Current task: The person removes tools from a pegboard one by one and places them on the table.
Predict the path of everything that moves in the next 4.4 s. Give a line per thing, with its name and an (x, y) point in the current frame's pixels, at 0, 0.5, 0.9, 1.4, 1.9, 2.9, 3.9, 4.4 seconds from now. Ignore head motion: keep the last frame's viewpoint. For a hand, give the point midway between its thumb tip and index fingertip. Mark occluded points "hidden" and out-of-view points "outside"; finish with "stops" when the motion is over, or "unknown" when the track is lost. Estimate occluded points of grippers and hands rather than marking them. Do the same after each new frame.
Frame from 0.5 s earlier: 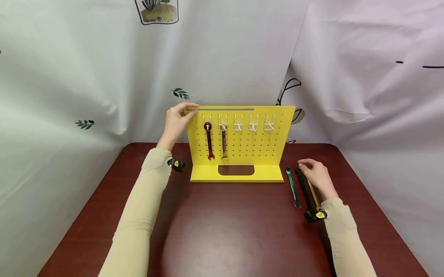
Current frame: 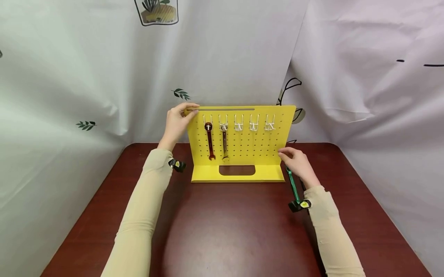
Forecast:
silver wrench: (225, 142) (225, 142) (225, 142) (225, 142) (225, 142) (225, 146) (227, 147) (243, 141)
right hand: (277, 153) (262, 147) (250, 145) (234, 143) (225, 144) (221, 145) (224, 144) (240, 137)

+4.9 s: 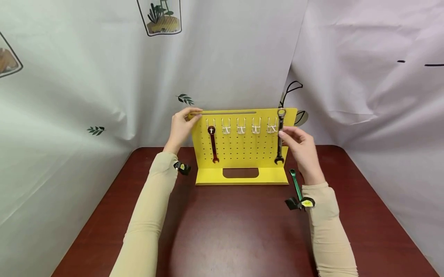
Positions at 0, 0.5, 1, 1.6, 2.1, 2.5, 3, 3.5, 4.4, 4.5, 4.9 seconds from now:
silver wrench: (280, 137) (321, 139) (342, 150) (342, 164) (338, 178) (333, 184) (329, 185) (328, 186) stops
right hand: (278, 131) (321, 132) (342, 142) (342, 157) (336, 169) (332, 175) (327, 177) (326, 180) (324, 184) stops

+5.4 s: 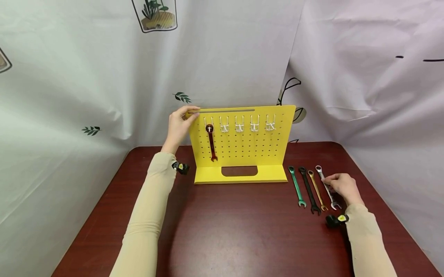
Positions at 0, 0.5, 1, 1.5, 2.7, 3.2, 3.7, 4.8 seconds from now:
right hand: (324, 183) (324, 184) (324, 184) (325, 180) (273, 159) (242, 158) (222, 151) (204, 141)

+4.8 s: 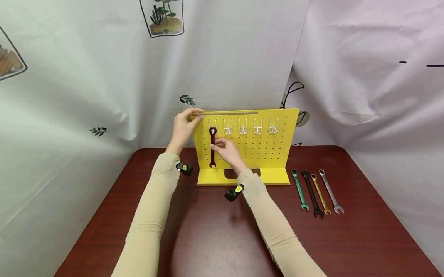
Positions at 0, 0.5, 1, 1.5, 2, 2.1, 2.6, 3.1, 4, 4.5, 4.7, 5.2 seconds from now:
red wrench: (213, 147) (213, 149) (214, 150) (214, 151) (220, 149) (225, 147) (257, 135) (300, 125) (357, 143) (358, 161) (354, 167) (347, 180)
right hand: (208, 143) (208, 140) (208, 140) (208, 143) (215, 140) (219, 138) (253, 124) (297, 113) (358, 129) (356, 147) (351, 154) (345, 168)

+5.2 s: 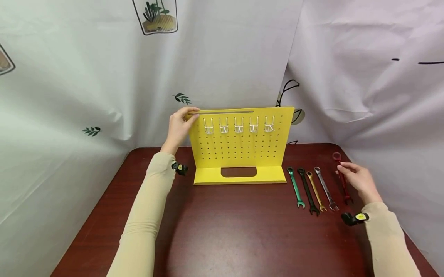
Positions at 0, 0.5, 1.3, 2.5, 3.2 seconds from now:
red wrench: (342, 178) (340, 182) (337, 186) stops
right hand: (340, 165) (337, 169) (334, 176) stops

